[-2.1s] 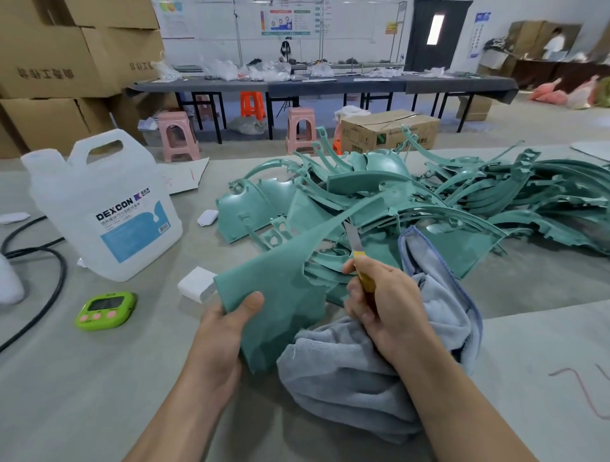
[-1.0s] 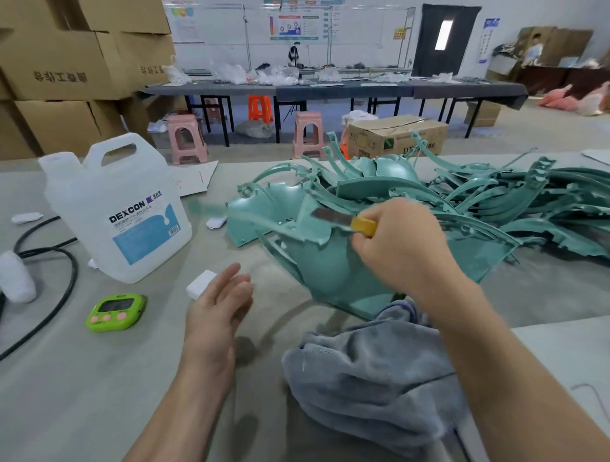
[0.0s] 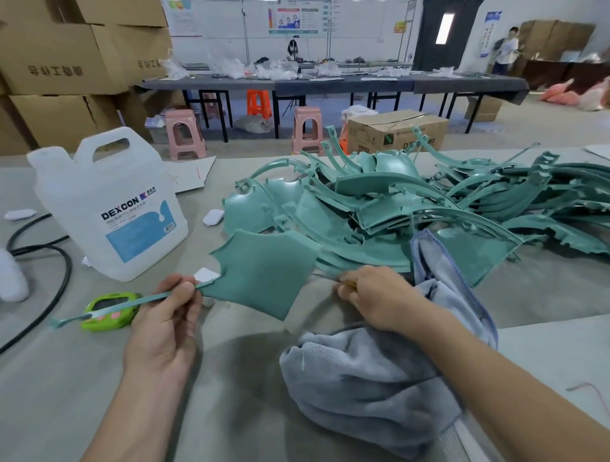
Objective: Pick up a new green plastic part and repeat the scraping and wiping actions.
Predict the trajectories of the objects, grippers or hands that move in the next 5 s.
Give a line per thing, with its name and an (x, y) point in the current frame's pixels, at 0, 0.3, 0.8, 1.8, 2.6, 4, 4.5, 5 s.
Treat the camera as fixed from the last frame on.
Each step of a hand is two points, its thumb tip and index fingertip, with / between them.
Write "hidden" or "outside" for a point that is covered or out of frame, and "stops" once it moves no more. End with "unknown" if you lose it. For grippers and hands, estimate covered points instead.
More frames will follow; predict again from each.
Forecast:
green plastic part: (262, 270) (292, 280) (310, 274) (321, 275) (328, 275) (319, 268) (319, 268) (306, 265)
yellow utility knife: (341, 280) (380, 255) (418, 285) (369, 248) (394, 252) (386, 255) (394, 250) (370, 272)
grey-blue cloth: (381, 371) (381, 371) (394, 371) (472, 351) stops
left hand: (192, 286)/(183, 281) (222, 285)/(218, 278) (236, 283)/(237, 280) (265, 302)/(275, 285) (258, 307)/(272, 325) (259, 304)/(274, 312) (258, 302)/(272, 311) (249, 303)/(261, 308)
right hand: (340, 285)/(346, 302) (384, 254)/(378, 261) (419, 285)/(427, 314) (362, 258)/(357, 273) (398, 260)/(394, 279) (385, 264)/(376, 281) (392, 259)/(384, 272) (364, 271)/(364, 280)

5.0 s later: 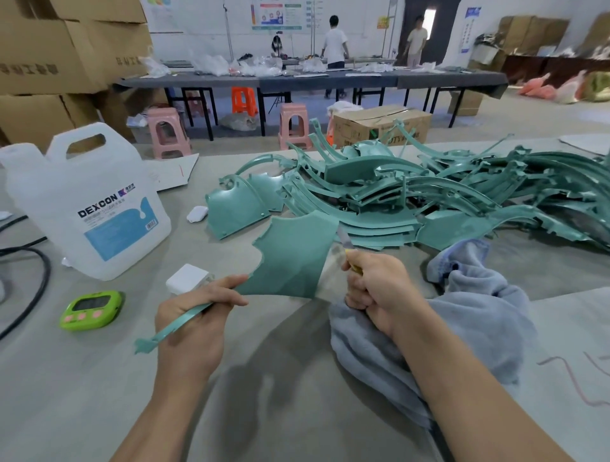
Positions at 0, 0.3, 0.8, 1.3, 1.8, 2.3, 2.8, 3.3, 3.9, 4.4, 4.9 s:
green plastic part: (289, 255) (284, 256) (294, 259) (289, 260) (284, 261) (266, 271) (264, 266) (292, 275) (302, 254) (278, 259) (283, 265)
yellow utility knife: (352, 261) (342, 270) (347, 261) (336, 278) (354, 232) (333, 246) (293, 271) (376, 222) (274, 282) (273, 288) (260, 301)
left hand: (234, 295)/(244, 299) (232, 295)/(240, 302) (241, 296)/(244, 307) (232, 297)/(235, 302) (228, 303)/(221, 289) (219, 289)/(218, 284) (218, 289)/(217, 283) (220, 284)/(216, 268) (238, 302)/(245, 305) (241, 299)/(242, 288) (239, 301)/(216, 270)
right hand: (347, 260)/(346, 269) (338, 272)/(339, 282) (340, 259)/(337, 267) (330, 276)/(328, 290) (348, 246)/(340, 262) (327, 257)/(326, 278) (289, 282)/(296, 298) (367, 236)/(359, 247) (275, 289)/(285, 295) (274, 294)/(282, 301) (262, 309)/(270, 315)

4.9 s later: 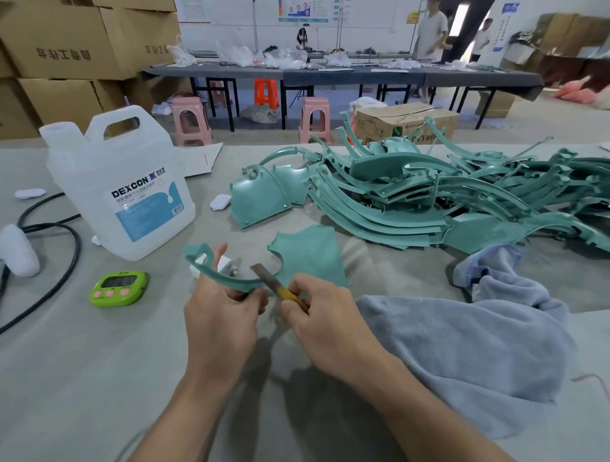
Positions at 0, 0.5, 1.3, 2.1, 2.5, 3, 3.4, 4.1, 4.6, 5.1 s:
green plastic part: (307, 257) (304, 256) (305, 262) (305, 262) (303, 259) (302, 257) (299, 257) (307, 271) stops
yellow utility knife: (283, 291) (252, 286) (255, 286) (281, 295) (289, 288) (306, 270) (298, 269) (306, 255) (311, 247) (316, 228)
left hand: (261, 290)/(240, 258) (265, 296)/(256, 259) (269, 287)/(269, 250) (264, 292)/(220, 235) (266, 291)/(218, 235) (265, 287)/(235, 236) (263, 289)/(270, 278) (261, 291)/(266, 276) (260, 292)/(268, 277) (261, 292)/(268, 270)
right hand: (284, 300)/(293, 307) (256, 301)/(264, 311) (255, 303)/(261, 321) (278, 305)/(277, 321) (293, 294)/(298, 312) (309, 275)/(313, 289) (312, 265)/(317, 279) (315, 253)/(328, 262) (322, 246)/(338, 258) (326, 232)/(335, 246)

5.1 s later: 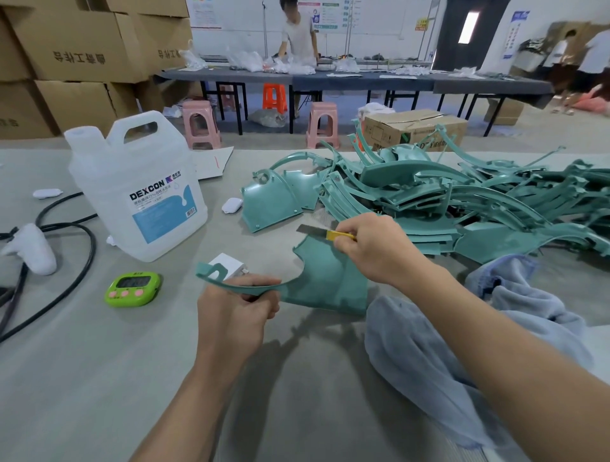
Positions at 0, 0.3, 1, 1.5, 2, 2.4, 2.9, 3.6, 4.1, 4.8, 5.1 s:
green plastic part: (324, 274) (325, 274) (318, 283) (316, 283) (275, 299) (275, 300) (310, 262) (321, 295) (292, 279) (254, 290) (273, 276)
yellow utility knife: (331, 234) (335, 232) (408, 292) stops
grey-blue cloth: (472, 348) (472, 348) (468, 371) (431, 379) (339, 295) (340, 293) (390, 352) (351, 385) (339, 360) (301, 336) (314, 314)
left hand: (275, 297)/(282, 275) (273, 297)/(282, 276) (270, 298)/(279, 281) (274, 310)/(283, 291) (279, 313)/(293, 285) (276, 311)/(279, 281) (244, 289)/(256, 269) (304, 274)/(296, 262) (264, 306)/(295, 265) (275, 331)/(293, 294) (278, 328)/(299, 290)
right hand: (339, 238)/(347, 252) (342, 237)/(347, 250) (452, 279)/(474, 273) (392, 309)/(398, 233) (309, 261)/(315, 264) (310, 266)/(317, 262) (390, 305)/(386, 285) (333, 337)/(353, 250) (326, 287)/(361, 267) (285, 278)/(278, 270) (325, 252)/(328, 254)

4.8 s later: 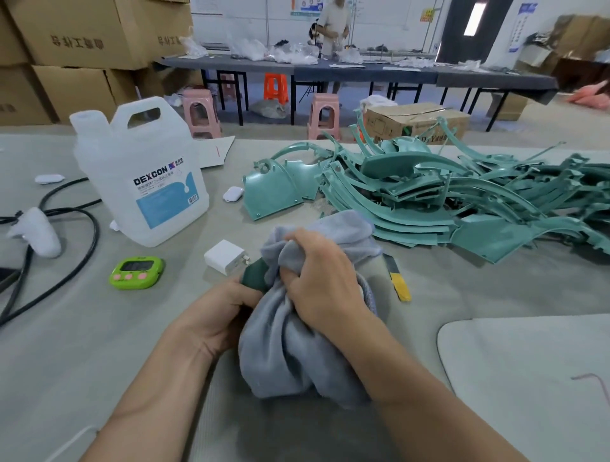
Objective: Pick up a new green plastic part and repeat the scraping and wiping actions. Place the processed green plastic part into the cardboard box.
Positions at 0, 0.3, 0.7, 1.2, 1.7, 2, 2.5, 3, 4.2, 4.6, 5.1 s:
green plastic part: (255, 274) (274, 261) (279, 262) (254, 264) (256, 216) (297, 216) (577, 341) outside hidden hidden hidden
grey-blue cloth: (300, 319) (313, 299) (313, 328) (284, 313) (325, 316) (331, 311) (331, 311) (331, 311) (331, 311) (331, 311) (348, 317)
left hand: (275, 313)/(293, 279) (278, 311)/(299, 275) (277, 299)/(288, 293) (254, 255)/(277, 266) (230, 254)/(241, 221) (264, 249)/(283, 227) (545, 293)/(558, 311) outside outside (563, 183)/(558, 238) (350, 247)/(352, 231)
right hand: (285, 263)/(279, 255) (325, 240)/(327, 241) (327, 269)/(335, 283) (280, 250)/(265, 262) (365, 237)/(383, 206) (322, 234)/(315, 226) (592, 355)/(577, 336) outside outside outside (366, 235)/(371, 208)

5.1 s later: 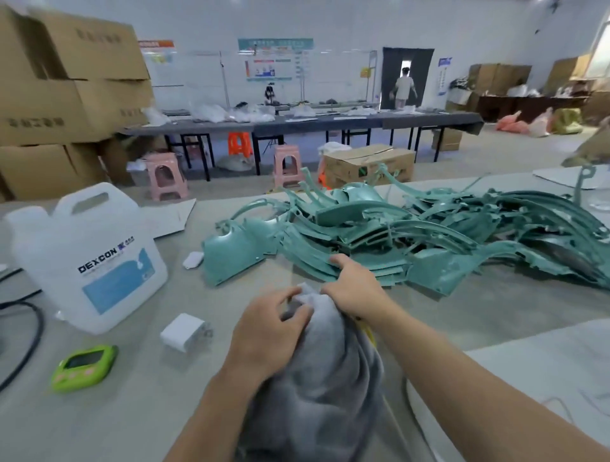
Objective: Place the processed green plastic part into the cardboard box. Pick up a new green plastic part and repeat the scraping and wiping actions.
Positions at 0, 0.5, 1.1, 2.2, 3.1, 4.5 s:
green plastic part: hidden (305, 254) (352, 182) (381, 245) (304, 258) (280, 305)
yellow utility knife: (367, 331) (367, 331) (367, 331) (367, 331) hidden (384, 275)
left hand: (307, 304)/(308, 287) (304, 302)/(306, 300) (321, 308)/(310, 317) (342, 307)/(351, 293) (288, 263)/(288, 252) (268, 328)/(272, 305)
right hand: (324, 287)/(327, 258) (319, 267)/(317, 254) (363, 191)/(351, 186) (441, 287)/(431, 274) (382, 282)/(365, 293) (380, 287)/(383, 305)

